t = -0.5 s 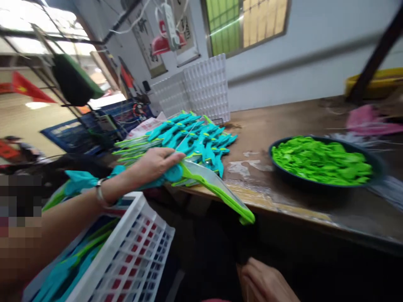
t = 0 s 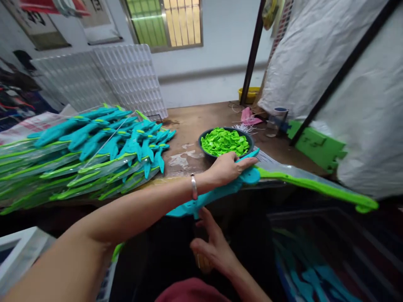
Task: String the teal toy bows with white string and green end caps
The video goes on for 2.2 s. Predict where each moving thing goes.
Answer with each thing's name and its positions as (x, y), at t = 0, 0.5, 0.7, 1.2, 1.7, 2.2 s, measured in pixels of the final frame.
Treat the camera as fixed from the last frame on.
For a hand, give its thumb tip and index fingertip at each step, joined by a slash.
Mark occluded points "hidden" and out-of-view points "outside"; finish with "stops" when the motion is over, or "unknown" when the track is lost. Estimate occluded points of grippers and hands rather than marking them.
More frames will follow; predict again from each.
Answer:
teal and green toy bow: (205, 200) (209, 185) (210, 194) (200, 230) (202, 238) (203, 234)
left hand: (258, 157)/(239, 167) (198, 123)/(197, 131) (199, 170)/(202, 165) (193, 216)/(201, 213) (194, 226)/(200, 224) (196, 223)/(201, 220)
right hand: (190, 240)/(196, 209) (208, 202)/(207, 200) (219, 214)/(215, 207) (214, 147)/(216, 148) (212, 144)/(213, 140) (216, 176)/(218, 173)

